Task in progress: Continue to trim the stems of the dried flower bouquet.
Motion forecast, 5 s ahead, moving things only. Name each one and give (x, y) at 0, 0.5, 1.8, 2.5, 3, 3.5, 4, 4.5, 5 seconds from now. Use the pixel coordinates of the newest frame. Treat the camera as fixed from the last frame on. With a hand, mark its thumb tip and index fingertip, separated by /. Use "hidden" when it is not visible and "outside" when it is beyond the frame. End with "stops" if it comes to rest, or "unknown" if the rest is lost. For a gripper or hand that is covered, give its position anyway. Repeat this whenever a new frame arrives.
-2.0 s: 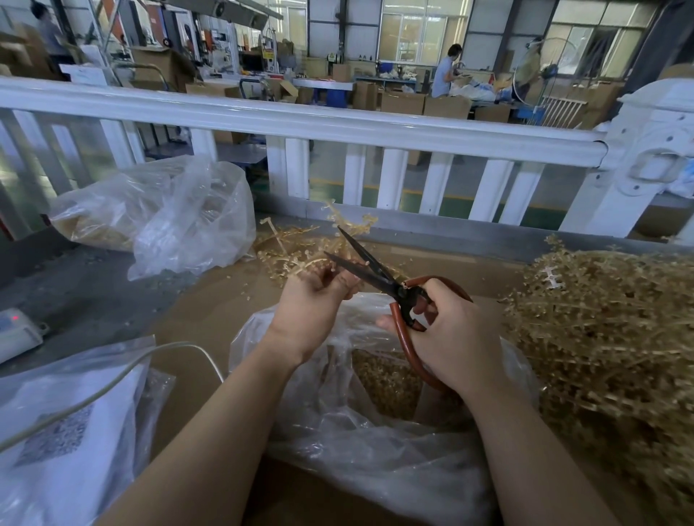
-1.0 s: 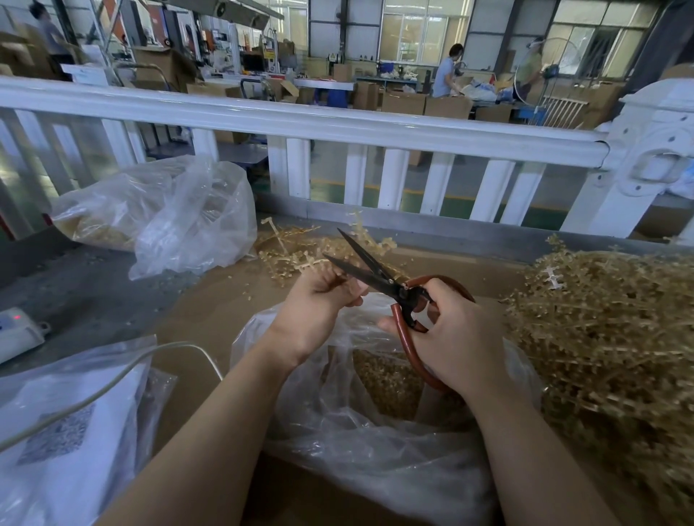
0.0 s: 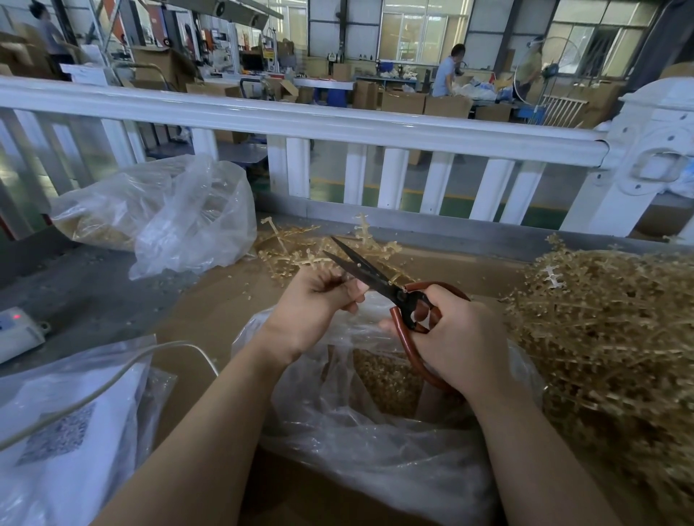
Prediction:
red-handled scissors: (401, 298) (405, 291) (403, 290) (411, 289) (412, 287) (404, 291) stops
small golden branched sprig: (358, 254) (361, 250) (358, 247) (365, 248) (368, 255) (365, 259) (367, 258) (368, 265) (371, 271)
left hand: (361, 284)/(368, 294) (355, 265)/(352, 275) (358, 265)/(354, 279) (361, 265)/(359, 272) (361, 271)/(362, 280) (362, 279)/(365, 278) (365, 274)/(365, 278) (349, 260)/(348, 250) (349, 269)/(341, 264)
right hand: (381, 314)/(406, 310) (384, 311)/(415, 313) (384, 310)/(417, 314) (391, 309)/(426, 318) (390, 304)/(428, 305) (383, 304)/(420, 310) (381, 311)/(415, 315) (381, 312)/(419, 321) (383, 306)/(417, 310)

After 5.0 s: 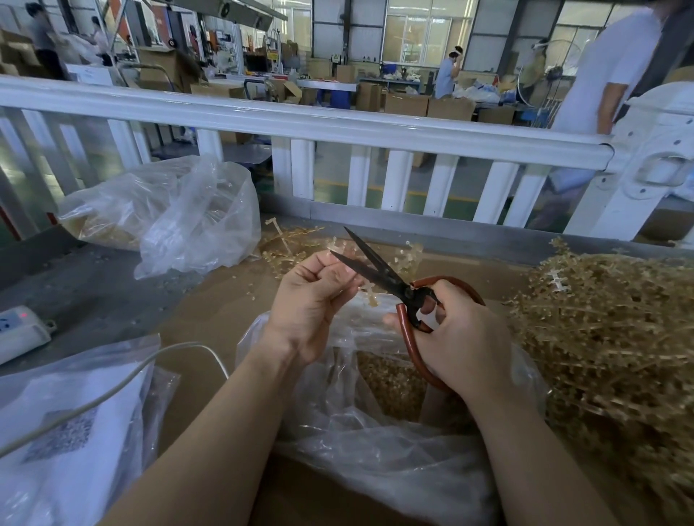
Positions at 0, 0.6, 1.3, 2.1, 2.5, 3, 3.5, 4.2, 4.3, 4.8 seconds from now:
small golden branched sprig: (376, 273) (378, 281) (377, 282) (383, 287) (386, 287) (384, 288) (383, 295) (374, 303) stops
left hand: (354, 272)/(346, 266) (363, 279)/(359, 274) (363, 277)/(345, 275) (377, 288)/(376, 274) (367, 275)/(372, 273) (366, 273)/(369, 276) (371, 283)/(379, 283) (370, 285)/(383, 276) stops

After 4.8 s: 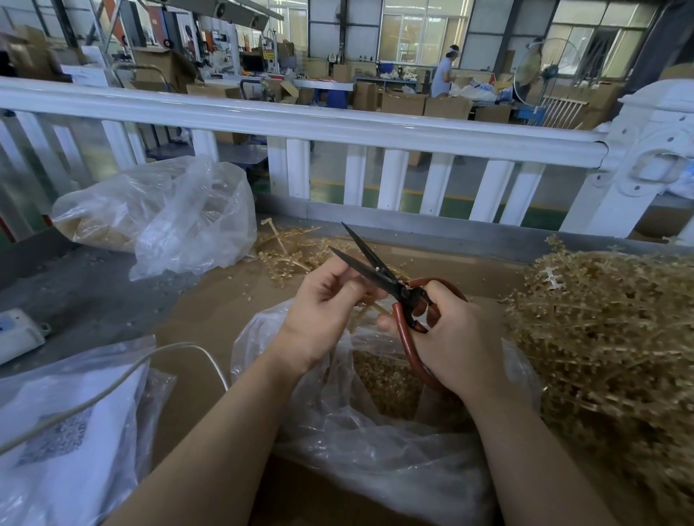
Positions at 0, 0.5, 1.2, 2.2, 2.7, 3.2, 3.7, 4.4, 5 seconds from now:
red-handled scissors: (403, 294) (404, 292) (422, 281) (436, 275) (421, 280) (414, 286) (419, 286) (407, 294) (407, 294)
small golden branched sprig: (370, 300) (371, 300) (382, 288) (384, 282) (349, 258) (342, 253) (340, 250) (327, 243) (324, 240)
left hand: (364, 279)/(379, 275) (362, 276)/(380, 273) (355, 267)/(361, 264) (371, 294)/(371, 291) (356, 264)/(360, 266) (358, 267)/(357, 266) (361, 267)/(359, 259) (354, 273)/(363, 265) (353, 268)/(356, 269)
right hand: (380, 316)/(408, 308) (381, 315)/(412, 313) (395, 298)/(408, 301) (405, 291)/(416, 293) (394, 297)/(410, 300) (387, 301)/(406, 305) (391, 306)/(410, 296) (383, 318)/(409, 302) (384, 316)/(411, 305)

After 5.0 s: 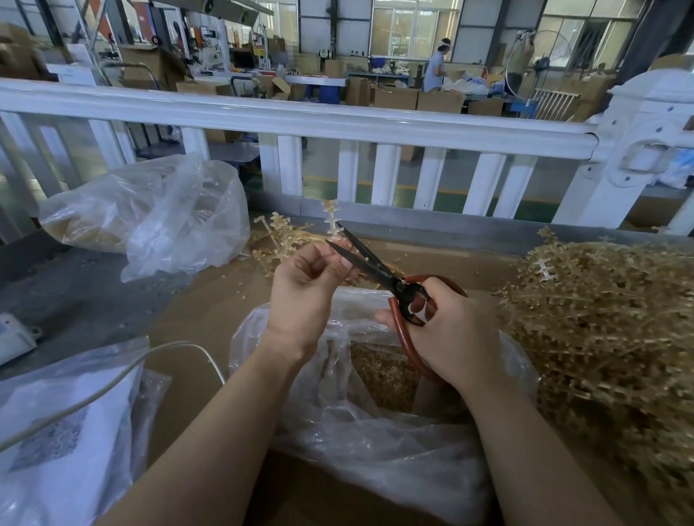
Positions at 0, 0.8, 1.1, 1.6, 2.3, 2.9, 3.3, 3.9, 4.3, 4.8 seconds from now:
red-handled scissors: (400, 289) (399, 289) (400, 288) (402, 287) (401, 289) (401, 287) (401, 286) (396, 289) (417, 280) (412, 278)
small golden branched sprig: (316, 236) (315, 236) (314, 235) (326, 243) (326, 243) (325, 242) (324, 243) (322, 246) (341, 263) (353, 268)
left hand: (345, 264)/(348, 265) (346, 261)/(351, 256) (345, 261)/(350, 258) (356, 272)/(361, 275) (357, 267)/(362, 276) (358, 269)/(367, 276) (363, 267)/(369, 273) (356, 268)/(358, 268) (373, 285)/(374, 277) (381, 282)/(378, 286)
right hand: (377, 311)/(404, 300) (376, 311)/(407, 309) (377, 309)/(405, 302) (379, 307)/(410, 297) (377, 312)/(407, 305) (378, 304)/(409, 299) (374, 303)/(418, 307) (373, 311)/(396, 302) (397, 293)/(405, 307) (389, 297)/(394, 297)

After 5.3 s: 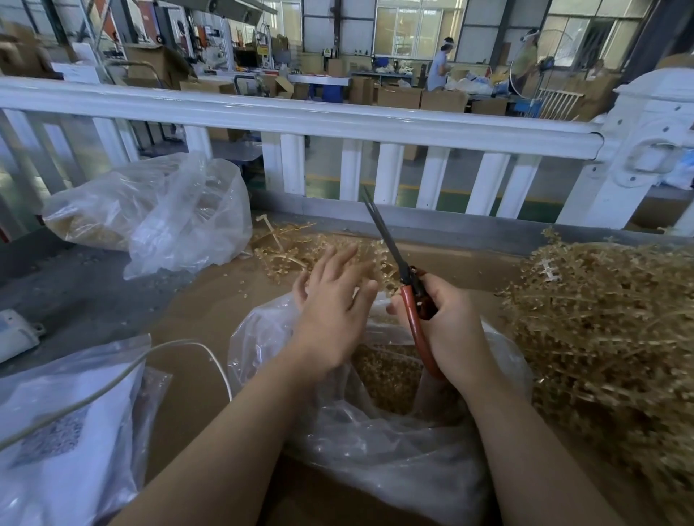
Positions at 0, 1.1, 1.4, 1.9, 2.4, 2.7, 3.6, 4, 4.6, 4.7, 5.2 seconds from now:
red-handled scissors: (410, 282) (397, 287) (399, 285) (400, 284) (402, 283) (400, 285) (402, 284) (397, 286) stops
small golden branched sprig: (375, 266) (352, 265) (354, 266) (356, 271) (364, 273) (361, 273) (355, 277) (353, 281) (353, 286) stops
left hand: (371, 277)/(376, 262) (346, 267)/(356, 269) (355, 264)/(366, 265) (356, 261)/(365, 256) (363, 270)/(371, 263) (358, 268)/(366, 273) (346, 261)/(349, 262) (349, 264)/(354, 261) (354, 264)/(356, 262) stops
right hand: (388, 297)/(391, 289) (370, 318)/(399, 295) (374, 311)/(409, 301) (375, 308)/(407, 301) (374, 307)/(411, 302) (375, 307)/(409, 302) (376, 307)/(410, 296) (371, 314)/(402, 292) (374, 312)/(400, 298) stops

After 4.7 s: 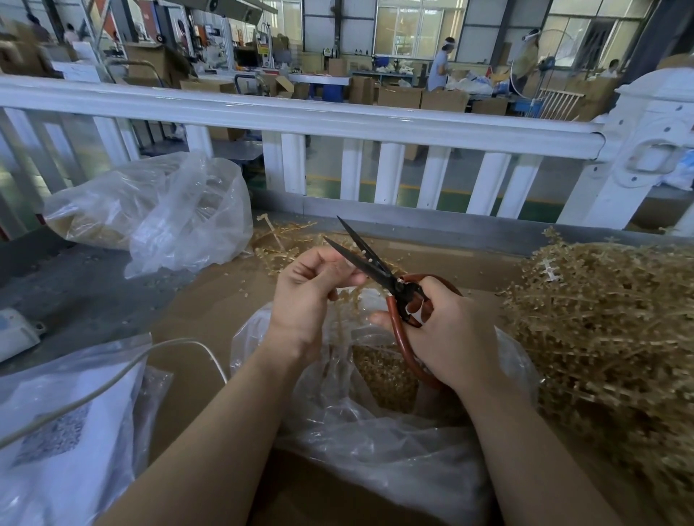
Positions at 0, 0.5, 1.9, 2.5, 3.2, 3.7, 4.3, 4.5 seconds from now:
red-handled scissors: (397, 287) (398, 289) (396, 289) (395, 290) (399, 289) (457, 262) stops
small golden branched sprig: (354, 286) (354, 288) (360, 293) (361, 294) (372, 295) (397, 279) (398, 271) (399, 271)
left hand: (355, 264)/(356, 263) (356, 264)/(359, 260) (358, 275)/(370, 268) (360, 272)/(368, 263) (374, 277)/(370, 279) (348, 260)/(346, 255) (392, 296)/(390, 290) (391, 292)/(393, 293)
right hand: (375, 312)/(399, 296) (375, 311)/(402, 299) (376, 315)/(399, 298) (374, 315)/(399, 302) (384, 309)/(394, 311) (419, 277)/(417, 284) (426, 278)/(422, 283) (426, 278)/(423, 282)

